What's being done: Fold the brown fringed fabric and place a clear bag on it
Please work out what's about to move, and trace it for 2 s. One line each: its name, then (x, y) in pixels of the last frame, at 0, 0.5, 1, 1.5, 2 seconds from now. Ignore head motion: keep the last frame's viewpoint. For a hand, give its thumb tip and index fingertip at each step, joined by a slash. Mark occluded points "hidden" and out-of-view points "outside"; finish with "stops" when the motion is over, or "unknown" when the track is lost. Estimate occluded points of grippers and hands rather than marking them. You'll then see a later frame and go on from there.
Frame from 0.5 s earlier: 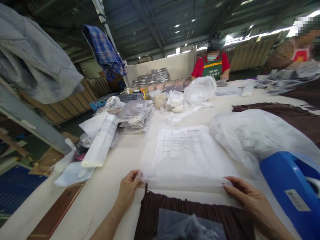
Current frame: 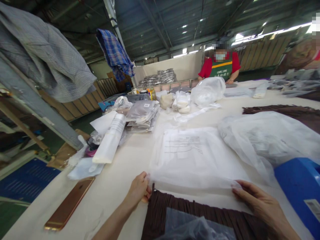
clear plastic bag with printed text: (190, 157) (191, 157) (191, 158) (190, 160) (191, 164)
left hand: (151, 177)/(150, 182) (155, 170)/(153, 179) (155, 177)/(154, 184) (153, 177)/(151, 182) (149, 184)/(149, 185)

